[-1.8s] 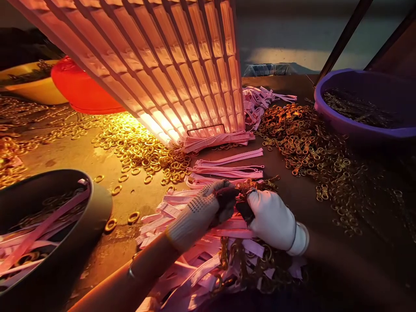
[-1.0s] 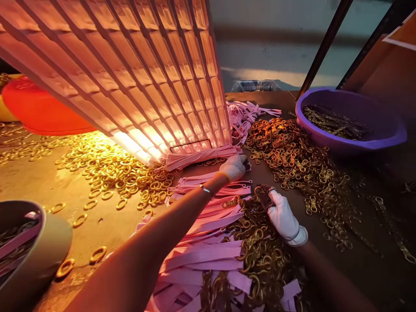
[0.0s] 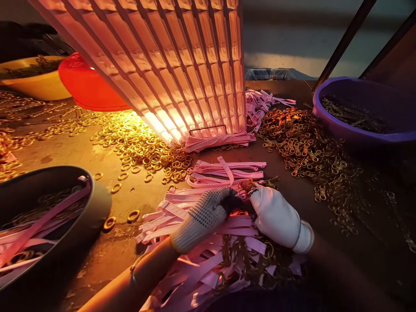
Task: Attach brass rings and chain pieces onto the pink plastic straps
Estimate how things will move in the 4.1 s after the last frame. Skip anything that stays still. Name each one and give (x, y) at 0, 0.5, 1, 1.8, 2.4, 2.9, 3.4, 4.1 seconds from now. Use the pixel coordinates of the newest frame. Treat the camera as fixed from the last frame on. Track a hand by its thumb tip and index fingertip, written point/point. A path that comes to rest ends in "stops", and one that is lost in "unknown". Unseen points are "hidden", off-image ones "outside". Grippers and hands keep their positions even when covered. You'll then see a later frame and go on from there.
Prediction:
handful of brass rings: hidden hidden hidden hidden hidden (206, 225) (202, 217) (178, 213)
pink plastic strap: hidden hidden hidden hidden hidden hidden (230, 166) (226, 221)
brass clasp chain piece: (250, 189) (245, 196) hidden hidden hidden hidden hidden hidden
brass clasp chain piece: hidden hidden (290, 167) (246, 194) (257, 202) (240, 187) (260, 165) (277, 268)
brass ring: hidden hidden hidden (238, 193) (248, 205) (231, 189) hidden hidden
right hand: (258, 204)/(250, 202) (248, 207)/(250, 208) (293, 177)/(286, 175) (241, 211)/(230, 192) (255, 210)/(257, 211) (237, 190)/(242, 195) (258, 166)/(260, 169) (276, 281)/(266, 278)

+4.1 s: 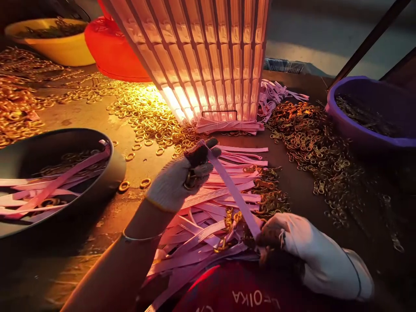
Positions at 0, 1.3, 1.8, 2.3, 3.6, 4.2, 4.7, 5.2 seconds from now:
handful of brass rings: (190, 180) hidden hidden (222, 196) hidden hidden hidden hidden
pink plastic strap: (234, 191) (244, 238) (249, 196) stops
pink plastic strap: hidden hidden hidden hidden (241, 150) (241, 147) (240, 146) (235, 157)
brass clasp chain piece: (273, 236) (261, 197) (273, 200) hidden hidden hidden hidden hidden
brass clasp chain piece: hidden hidden hidden (325, 181) (269, 199) (298, 171) (292, 173) (260, 179)
brass ring: hidden hidden hidden (231, 185) (261, 201) (290, 166) (285, 168) hidden
left hand: (209, 152)/(216, 145) (256, 200)/(255, 210) unknown
right hand: (271, 245)/(263, 242) (265, 204)/(262, 204) (278, 210)/(274, 205) (317, 184)/(317, 185) (264, 211)/(268, 208) (292, 173)/(287, 166) (287, 179)/(280, 169) (261, 183)/(260, 189)

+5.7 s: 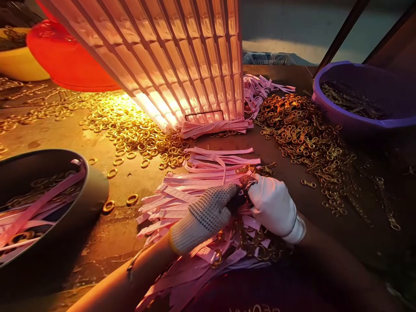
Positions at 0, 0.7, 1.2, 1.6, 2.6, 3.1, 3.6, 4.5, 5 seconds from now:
brass clasp chain piece: (248, 185) (235, 190) hidden hidden hidden hidden hidden hidden hidden
brass clasp chain piece: hidden hidden (311, 178) (307, 183) (260, 192) (293, 172) (293, 174) (291, 173) (287, 175)
brass ring: hidden hidden hidden (224, 186) (252, 187) (286, 168) (286, 169) (284, 169) hidden
left hand: (235, 200)/(241, 201) (226, 198)/(232, 199) unknown
right hand: (252, 188)/(249, 191) (243, 193)/(244, 197) (313, 188)/(306, 181) (310, 190)/(307, 190) (256, 199)/(257, 199) (287, 175)/(286, 178) (288, 174)/(286, 177) (287, 176)/(284, 178) (283, 178)/(280, 173)

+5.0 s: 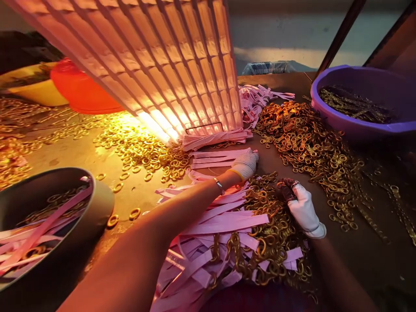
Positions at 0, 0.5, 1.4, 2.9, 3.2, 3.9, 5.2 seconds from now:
handful of brass rings: hidden hidden hidden hidden (165, 252) hidden (205, 230)
pink plastic strap: (221, 165) (222, 165) (217, 182) hidden hidden hidden hidden
brass clasp chain piece: (288, 185) (282, 181) (242, 203) hidden hidden hidden hidden
brass clasp chain piece: hidden hidden hidden (312, 177) (315, 172) (240, 194) (232, 199)
left hand: (258, 164)/(257, 156) (254, 165)/(251, 165) (231, 216)/(235, 217) unknown
right hand: (283, 189)/(280, 183) (284, 194)/(272, 180) (247, 202)/(244, 204) (311, 187)/(305, 184) (316, 180)/(313, 175) (231, 210)/(227, 190) (235, 205)/(236, 202)

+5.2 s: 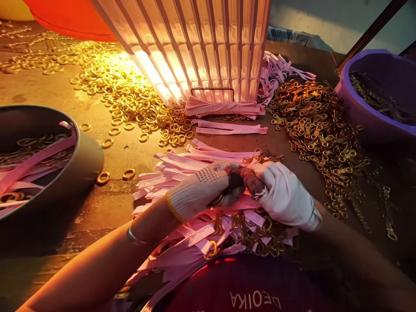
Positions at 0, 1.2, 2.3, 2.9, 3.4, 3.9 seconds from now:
handful of brass rings: (216, 200) hidden hidden hidden (222, 175) (229, 185)
pink plastic strap: (229, 132) (226, 132) (226, 149) (233, 172) hidden hidden
brass clasp chain piece: (247, 174) (287, 158) (258, 163) (257, 166) hidden hidden
brass clasp chain piece: hidden hidden hidden hidden (325, 138) (277, 156)
brass ring: hidden (279, 155) (253, 165) hidden hidden hidden
left hand: (250, 177)/(238, 193) (267, 137)/(267, 136) (248, 168)/(246, 177) unknown
right hand: (251, 180)/(248, 178) (284, 164)/(280, 163) (267, 173)/(258, 169) (263, 179)/(259, 177) (323, 143)/(324, 140) (283, 160)/(275, 151)

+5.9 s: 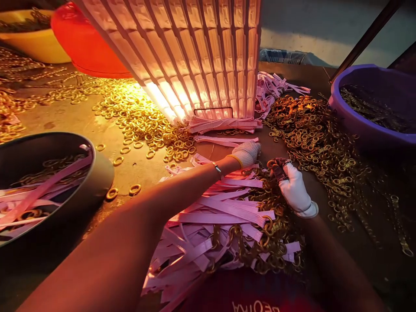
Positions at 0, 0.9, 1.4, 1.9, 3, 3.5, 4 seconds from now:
handful of brass rings: hidden hidden hidden (161, 200) (217, 210) (192, 201) (171, 194)
pink plastic strap: (211, 162) (225, 155) (226, 159) (227, 166) hidden hidden hidden
brass clasp chain piece: (280, 166) (259, 167) (255, 173) (258, 170) hidden hidden hidden
brass clasp chain piece: hidden hidden hidden hidden (251, 169) (245, 175) (233, 146)
brass ring: (271, 164) (252, 169) hidden hidden hidden hidden hidden
left hand: (257, 156)/(258, 155) (250, 178)/(248, 183) (248, 183)/(252, 187) (188, 164)/(195, 160) (237, 176)/(242, 182) (232, 178)/(227, 187) (183, 164)/(191, 157)
right hand: (274, 169)/(269, 164) (266, 177)/(260, 173) (258, 184)/(257, 181) (272, 180)/(274, 173) (246, 177)/(239, 165) (242, 182)/(244, 184) (233, 147)/(236, 146)

